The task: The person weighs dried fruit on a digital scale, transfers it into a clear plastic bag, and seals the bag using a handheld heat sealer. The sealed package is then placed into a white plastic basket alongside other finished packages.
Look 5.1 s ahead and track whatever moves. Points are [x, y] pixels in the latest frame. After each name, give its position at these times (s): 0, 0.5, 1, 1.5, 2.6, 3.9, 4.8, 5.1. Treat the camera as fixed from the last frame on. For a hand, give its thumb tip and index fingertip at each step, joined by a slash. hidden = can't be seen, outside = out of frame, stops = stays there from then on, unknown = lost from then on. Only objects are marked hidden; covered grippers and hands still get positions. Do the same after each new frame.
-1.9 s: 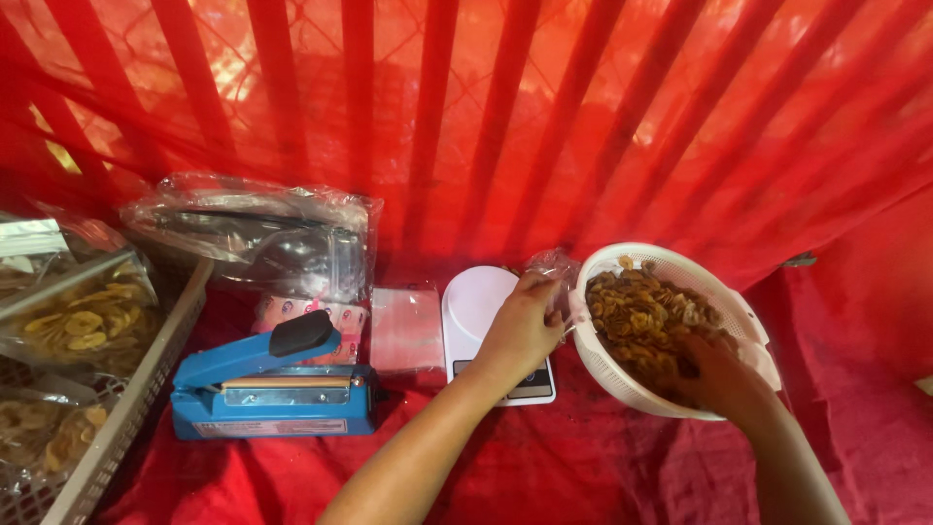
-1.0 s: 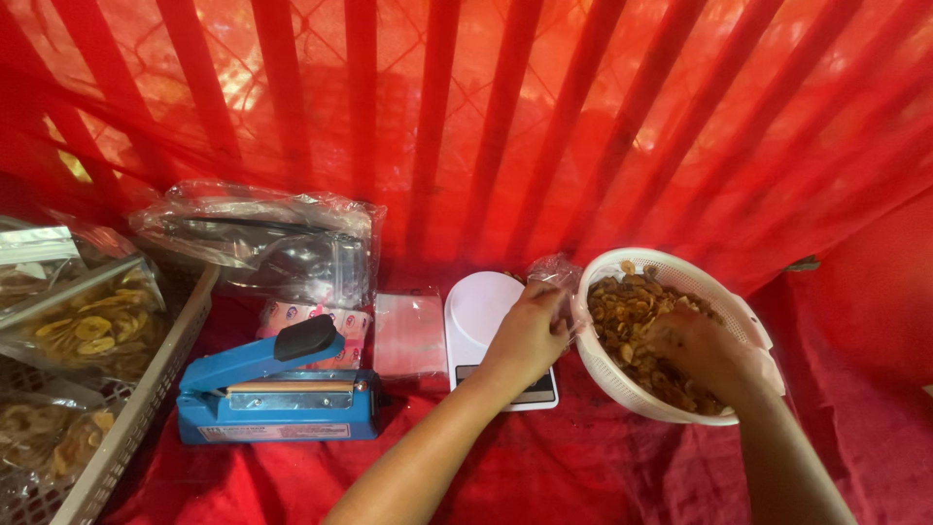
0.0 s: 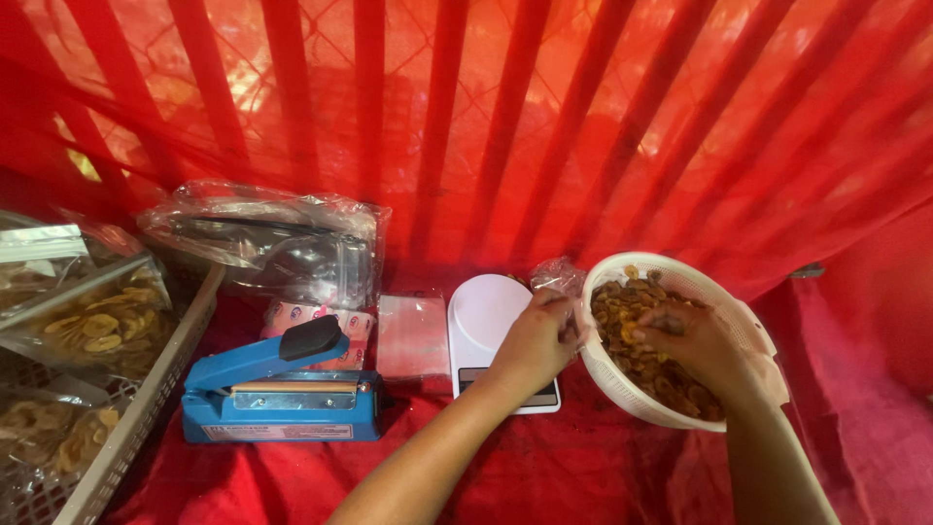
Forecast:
small clear plastic bag: [579, 325] [576, 324] [580, 328] [581, 323] [564, 325] [519, 324] [544, 316] [552, 317]
left hand: [584, 332]/[579, 308] [573, 329]/[577, 295] [583, 336]/[582, 307] [580, 332]/[582, 298] [571, 325]/[574, 298] [507, 307]/[521, 278] [530, 311]/[545, 285] [536, 317]/[549, 295]
right hand: [635, 334]/[637, 329] [660, 324]/[663, 305] [685, 321]/[683, 303] [669, 312]/[668, 297] [584, 319]/[571, 308] [676, 365]/[674, 365] [673, 337]/[676, 336] [604, 311]/[607, 304]

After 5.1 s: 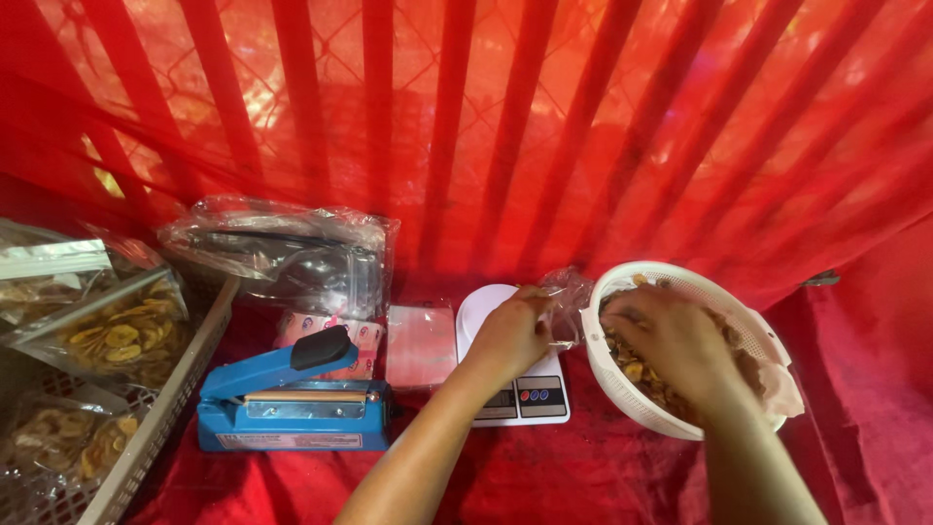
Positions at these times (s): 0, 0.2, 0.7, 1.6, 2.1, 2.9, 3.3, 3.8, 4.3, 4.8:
small clear plastic bag: [558, 327] [559, 328] [554, 322] [554, 321] [521, 317] [525, 326] [526, 329] [535, 332] stops
left hand: [541, 326]/[555, 304] [540, 332]/[551, 310] [534, 320]/[550, 291] [538, 327]/[548, 304] [510, 309]/[516, 289] [517, 329]/[529, 322] [514, 327]/[524, 327] [521, 343]/[530, 340] stops
right hand: [610, 320]/[613, 313] [615, 306]/[613, 298] [642, 361]/[635, 341] [608, 314]/[605, 304] [546, 302]/[539, 292] [581, 349]/[576, 341] [670, 335]/[663, 312] [691, 309]/[682, 292] [681, 297]/[677, 291] [679, 305]/[679, 296]

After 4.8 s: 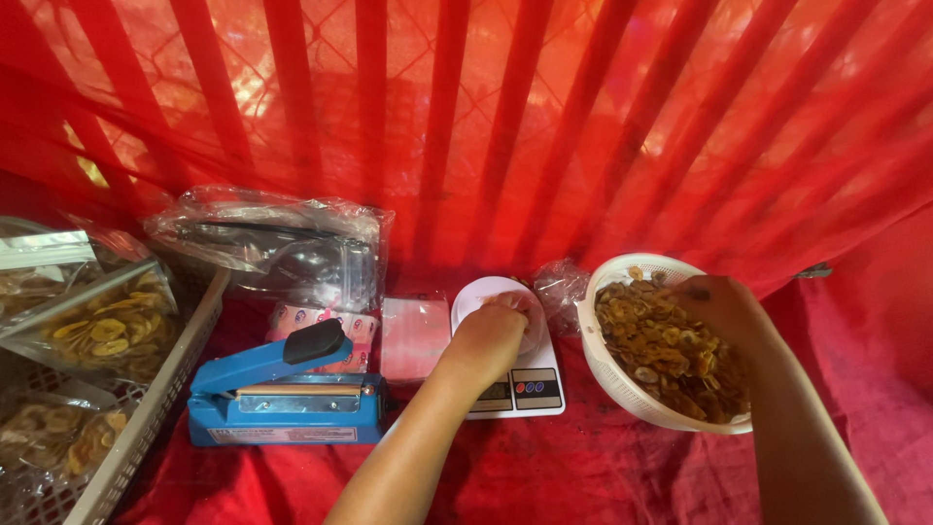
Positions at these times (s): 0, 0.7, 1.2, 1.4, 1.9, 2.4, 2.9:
small clear plastic bag: [529, 324] [533, 321] [548, 340] [549, 333] [548, 316] [543, 322] [519, 315]
pinch of dried banana chips: hidden hidden hidden hidden [684, 322] [609, 303] [517, 306]
left hand: [521, 332]/[521, 333] [527, 320]/[526, 316] [541, 322]/[551, 317] [541, 318]/[551, 315] [538, 310]/[547, 289] [536, 313]/[550, 294] [515, 303]/[528, 285]
right hand: [674, 298]/[674, 290] [686, 392]/[691, 334] [686, 303]/[682, 288] [701, 318]/[681, 301] [674, 334]/[670, 318] [625, 310]/[618, 298] [543, 297]/[537, 292]

